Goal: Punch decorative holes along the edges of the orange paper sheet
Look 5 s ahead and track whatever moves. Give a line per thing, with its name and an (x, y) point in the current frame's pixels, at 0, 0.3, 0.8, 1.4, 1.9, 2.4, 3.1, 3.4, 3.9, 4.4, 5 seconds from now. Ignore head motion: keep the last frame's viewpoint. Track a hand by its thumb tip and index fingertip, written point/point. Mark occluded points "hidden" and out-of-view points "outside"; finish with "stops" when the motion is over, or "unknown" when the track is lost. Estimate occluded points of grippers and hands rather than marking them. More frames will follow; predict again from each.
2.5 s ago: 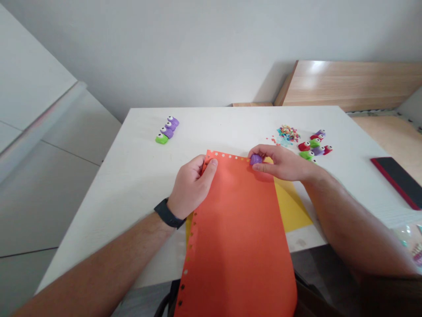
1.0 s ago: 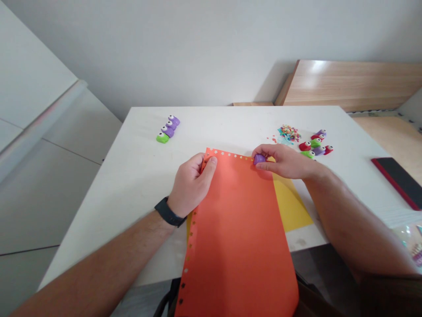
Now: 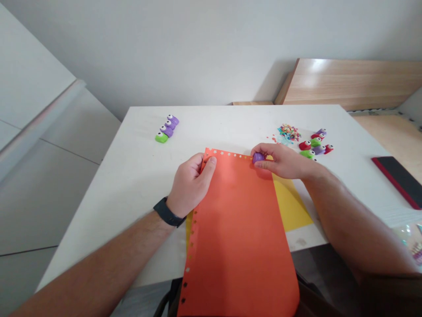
right hand: (256, 165)/(252, 162) (258, 166)/(253, 161) (260, 165)/(255, 159) (260, 165)/(256, 160) (259, 164)/(257, 160) (261, 163)/(258, 159) (260, 164)/(255, 159) (261, 164)/(257, 159) (262, 163)/(258, 158) stops

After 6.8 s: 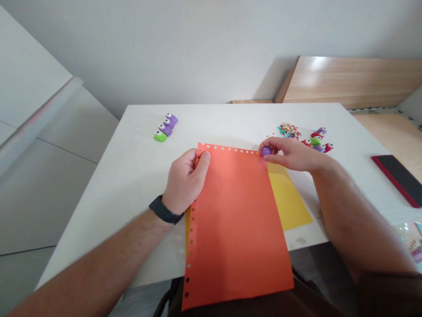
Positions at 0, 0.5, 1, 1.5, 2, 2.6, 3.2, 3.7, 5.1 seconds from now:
orange paper sheet: (235, 218) (235, 218) (235, 218) (235, 218) (236, 217) (235, 220) (234, 219) (235, 217) (238, 209)
purple craft punch: (266, 151) (268, 152) (268, 153) (268, 152) (267, 151) (265, 147) (267, 141) stops
left hand: (210, 156)/(207, 167) (210, 155)/(205, 168) (209, 155)/(206, 168) (210, 155)/(204, 169) (210, 155)/(204, 168) (210, 156)/(206, 167) (209, 155)/(205, 167) (207, 154)/(205, 166) (199, 149)/(197, 162)
right hand: (265, 159)/(261, 155) (266, 159)/(262, 155) (266, 159)/(263, 156) (266, 159)/(263, 156) (265, 158)/(261, 154) (264, 150)/(259, 148) (265, 142)/(263, 141) (267, 137)/(264, 138) (268, 131)/(263, 139)

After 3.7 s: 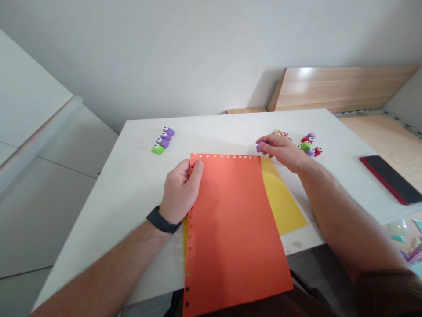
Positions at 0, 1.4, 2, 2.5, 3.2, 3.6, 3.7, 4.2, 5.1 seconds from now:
orange paper sheet: (232, 225) (234, 216) (233, 213) (241, 220) (239, 248) (250, 233) (250, 231) (250, 229) (247, 229)
purple craft punch: (260, 147) (258, 146) (253, 148) (253, 150) (232, 169) (231, 160) (227, 158) (224, 162) (224, 167)
left hand: (203, 164)/(201, 176) (195, 160)/(193, 172) (195, 160)/(195, 172) (183, 151)/(204, 165) (219, 180)/(223, 186) (216, 170)/(223, 172) (215, 169)/(222, 172) (221, 174)/(226, 178) (221, 175)/(222, 188)
right hand: (259, 145)/(256, 146) (259, 140)/(256, 147) (253, 145)/(252, 149) (251, 147)/(250, 150) (228, 173)/(226, 170) (227, 164)/(225, 162) (224, 164)/(221, 161) (220, 166)/(218, 164) (222, 172)/(218, 169)

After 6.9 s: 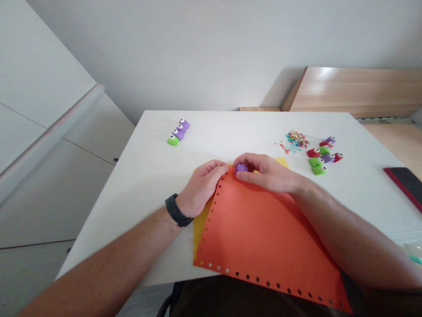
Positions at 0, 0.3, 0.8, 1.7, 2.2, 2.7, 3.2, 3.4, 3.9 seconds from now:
purple craft punch: (241, 169) (245, 159) (250, 166) stops
right hand: (238, 175)/(234, 170) (246, 158)/(239, 157) (238, 169)/(236, 168) (240, 171)/(236, 171) stops

